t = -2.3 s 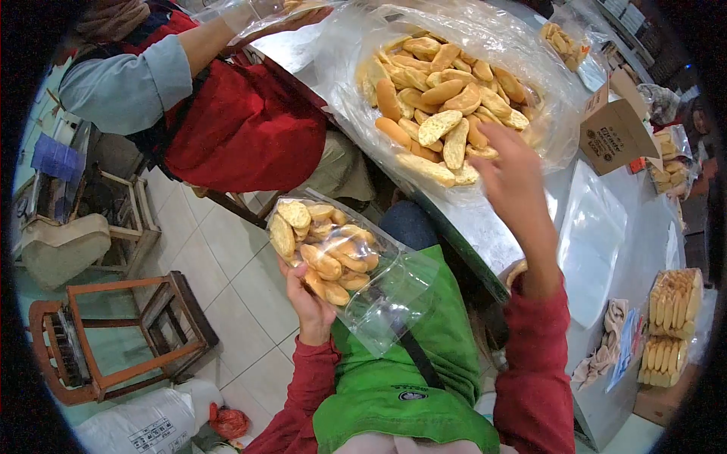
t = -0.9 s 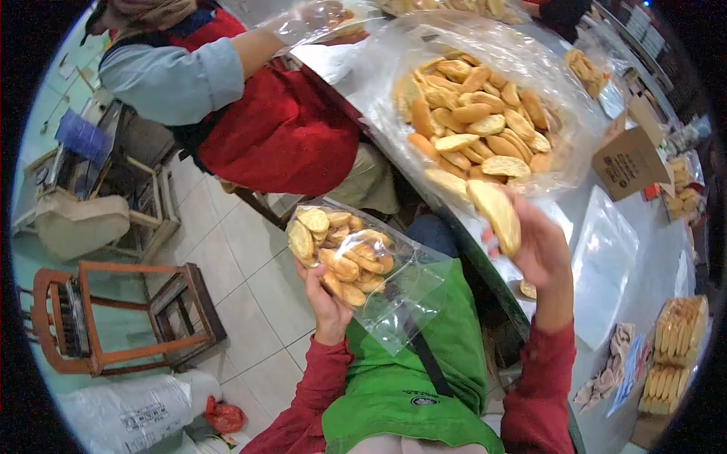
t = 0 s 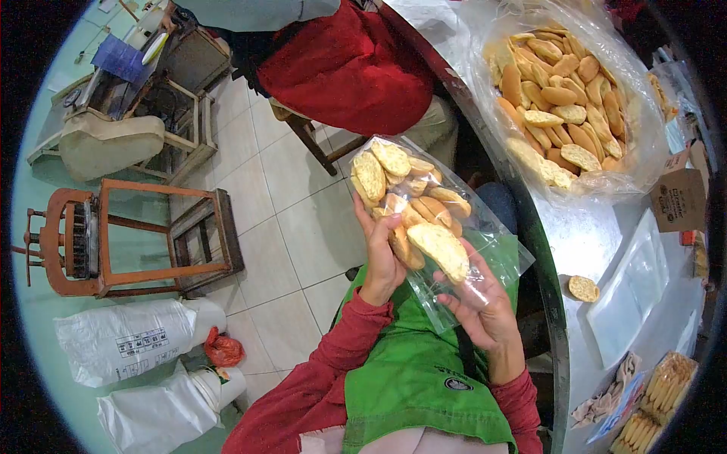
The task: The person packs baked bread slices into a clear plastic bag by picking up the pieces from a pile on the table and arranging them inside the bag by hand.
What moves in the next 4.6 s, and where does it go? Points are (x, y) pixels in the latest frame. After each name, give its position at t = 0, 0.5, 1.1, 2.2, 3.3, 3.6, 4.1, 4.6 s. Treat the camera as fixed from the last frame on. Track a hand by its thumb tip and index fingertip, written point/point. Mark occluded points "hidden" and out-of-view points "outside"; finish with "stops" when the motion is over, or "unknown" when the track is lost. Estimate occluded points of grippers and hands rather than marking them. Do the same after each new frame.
small clear plastic bag of bread slices: (432, 227) (442, 229) (446, 237) (442, 260) (423, 262) stops
long oval bread slice: (440, 250) (439, 240) (438, 242) (426, 262) (395, 266) (401, 264) (409, 266) (408, 271)
left hand: (396, 217)/(365, 187) (408, 223)/(378, 189) (412, 232)/(382, 194) (392, 236)/(385, 219) (374, 243)/(395, 241) (372, 246)/(397, 239) (376, 246)/(398, 236) (382, 250)/(403, 243)
right hand: (463, 279)/(460, 243) (448, 283)/(458, 236) (445, 276)/(462, 237) (430, 294)/(446, 256) (401, 295)/(413, 264) (407, 293)/(421, 262) (417, 293)/(431, 262) (415, 298)/(426, 269)

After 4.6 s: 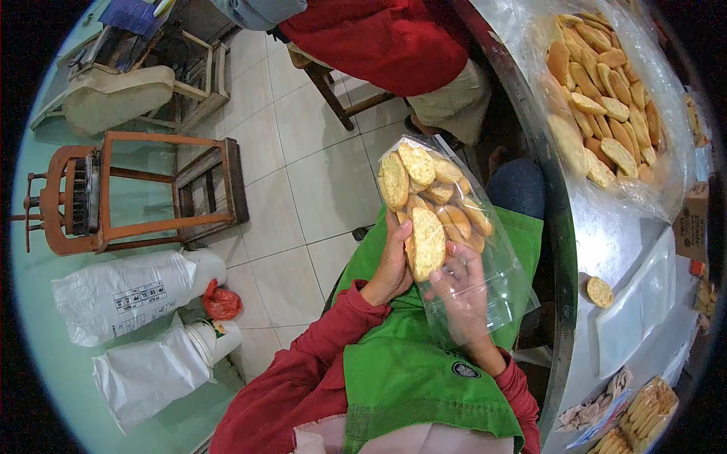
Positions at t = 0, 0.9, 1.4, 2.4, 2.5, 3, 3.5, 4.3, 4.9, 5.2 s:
small clear plastic bag of bread slices: (450, 233) (428, 227) (434, 232) (465, 234) (463, 231) (470, 234) (471, 238) (465, 249) (442, 241) (442, 242)
long oval bread slice: (427, 243) (559, 358) (559, 361) (522, 331) (513, 312) (465, 269) (460, 253) (448, 243) (416, 232) (414, 237)
left hand: (400, 216)/(424, 210) (398, 202)/(416, 188) (407, 207)/(423, 193) (422, 212)/(430, 187) (424, 214)/(427, 187) (427, 215)/(433, 192) (434, 222)/(426, 191) (401, 209)/(421, 196) (403, 198)/(389, 179) (423, 206)/(389, 179)
right hand: (432, 274)/(447, 243) (564, 372)/(572, 346) (569, 374)/(572, 350) (526, 343)/(537, 321) (520, 334)/(533, 303) (479, 304)/(481, 257) (459, 295)/(473, 249) (443, 281)/(468, 235) (415, 267)/(437, 221) (416, 269)/(427, 228)

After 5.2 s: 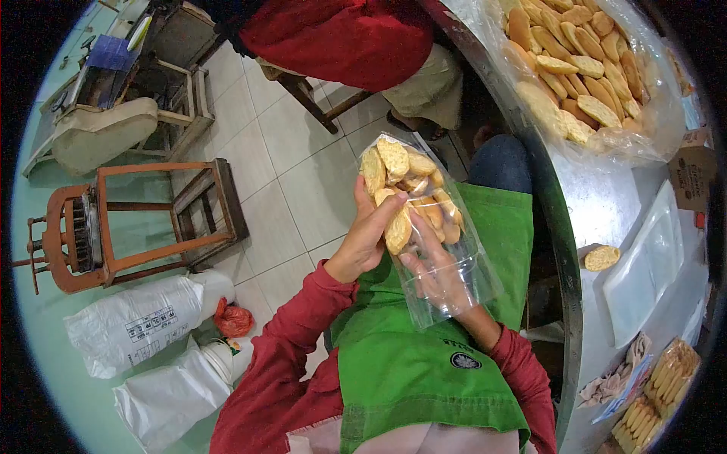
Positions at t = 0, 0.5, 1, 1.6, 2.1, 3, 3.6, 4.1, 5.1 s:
small clear plastic bag of bread slices: (427, 227) (425, 228) (426, 230) (428, 231) (428, 232) (433, 228) (430, 224) (424, 220) (425, 202)
left hand: (401, 194)/(368, 173) (402, 195)/(368, 175) (401, 199)/(368, 179) (402, 201)/(371, 178) (402, 199)/(371, 180) (402, 186)/(372, 172) (410, 199)/(377, 173) (403, 194)/(389, 171) (389, 180)/(386, 162)
right hand: (403, 258)/(410, 215) (408, 255)/(409, 216) (405, 262)/(415, 225) (401, 256)/(413, 233) (398, 257)/(418, 228) (405, 254)/(421, 216) (406, 270)/(421, 223) (641, 342)/(653, 337) (601, 127)/(614, 117)

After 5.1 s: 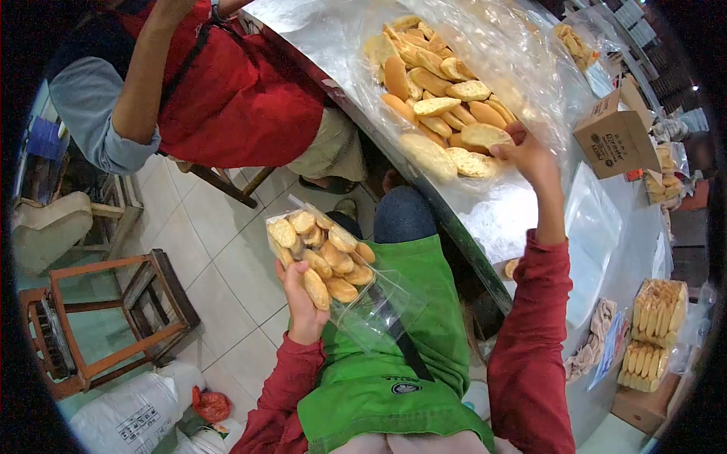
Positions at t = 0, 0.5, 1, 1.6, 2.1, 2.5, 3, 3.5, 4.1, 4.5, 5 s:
small clear plastic bag of bread slices: (338, 272) (337, 264) (336, 255) (334, 269) (333, 288) (335, 291) (339, 291) (343, 294) (344, 292) (354, 292) (349, 298)
long oval bread slice: (316, 288) (316, 280) (324, 275) (322, 295) (323, 310) (324, 312) (328, 313) (332, 316) (331, 319) (341, 313) (337, 324)
pale oval bread slice: (486, 136) (496, 176) (401, 300) (346, 302) (347, 325) (346, 329) (351, 322) (351, 317) (341, 299) (348, 291) (341, 302)
left hand: (301, 263)/(296, 245) (301, 257)/(291, 241) (301, 252)/(282, 244) (303, 271)/(276, 260) (307, 286)/(281, 266) (309, 290)/(281, 267) (314, 290)/(285, 270) (320, 295)/(288, 274) (323, 298)/(287, 279) (308, 303)/(293, 286) (303, 307)/(292, 286)
right hand: (493, 148)/(508, 131) (518, 183)/(512, 163) (414, 302)/(408, 282) (359, 318)/(347, 285) (365, 364)/(343, 301) (358, 374)/(336, 297) (360, 364)/(343, 290) (361, 353)/(348, 288) (354, 330)/(353, 287) (369, 313)/(362, 280) (362, 326)/(357, 292)

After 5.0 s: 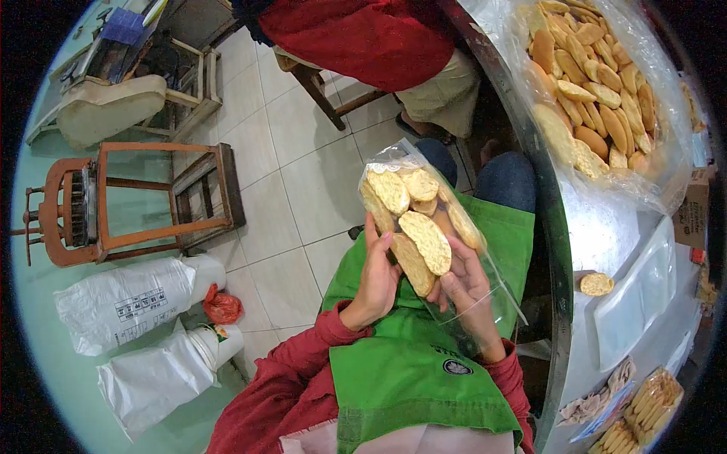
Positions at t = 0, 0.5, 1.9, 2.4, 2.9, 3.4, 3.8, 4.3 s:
pale oval bread slice: (426, 242) (450, 222) (441, 221) (441, 226) (450, 227) (447, 224) (452, 224) (456, 227)
golden oval bread slice: (596, 284) (596, 284) (596, 284) (596, 284) (596, 284) (596, 284) (564, 338) (458, 287)
left hand: (387, 232)/(377, 207) (413, 222)/(360, 204) (408, 219)/(403, 193) (409, 225)/(403, 199) (419, 225)/(404, 195) (418, 221)/(414, 197) (420, 225)/(393, 194) (425, 229)/(375, 204)
right hand: (442, 274)/(446, 238) (428, 281)/(426, 240) (425, 286)/(429, 248) (422, 289)/(423, 255) (432, 287)/(433, 254) (611, 305)/(626, 279) (562, 345)/(569, 328) (459, 316)/(464, 272)

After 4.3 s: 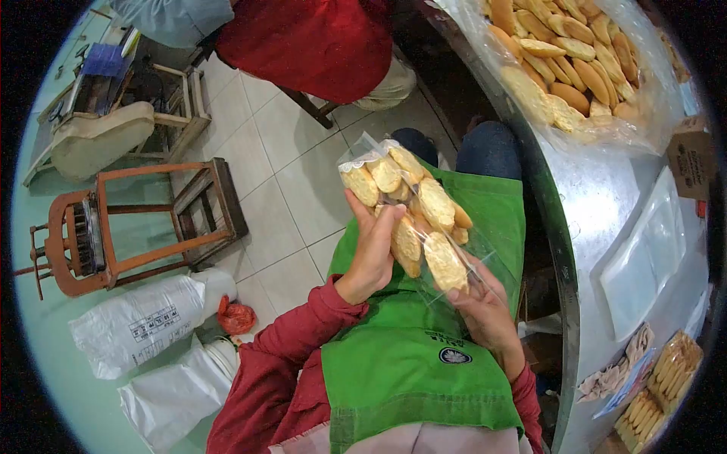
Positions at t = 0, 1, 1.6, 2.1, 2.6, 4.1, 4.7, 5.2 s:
long oval bread slice: (407, 243) (396, 248) (400, 250) (401, 251) (399, 248) (398, 245) (398, 245) (403, 261)
golden oval bread slice: (445, 263) (429, 278) (429, 282) (429, 274) (433, 274) (423, 274) (428, 268) (433, 279)
left hand: (401, 207)/(355, 191) (394, 212)/(354, 189) (397, 213)/(355, 192) (396, 214)/(355, 193) (395, 212)/(354, 190) (393, 206)/(356, 188) (392, 206)/(368, 176) (398, 221)/(364, 197)
right hand: (447, 293)/(450, 247) (430, 315)/(425, 230) (438, 295)/(415, 258) (447, 289)/(419, 250) (436, 284)/(427, 246) (444, 317)/(429, 235) (438, 327)/(430, 229) (459, 339)/(435, 245)

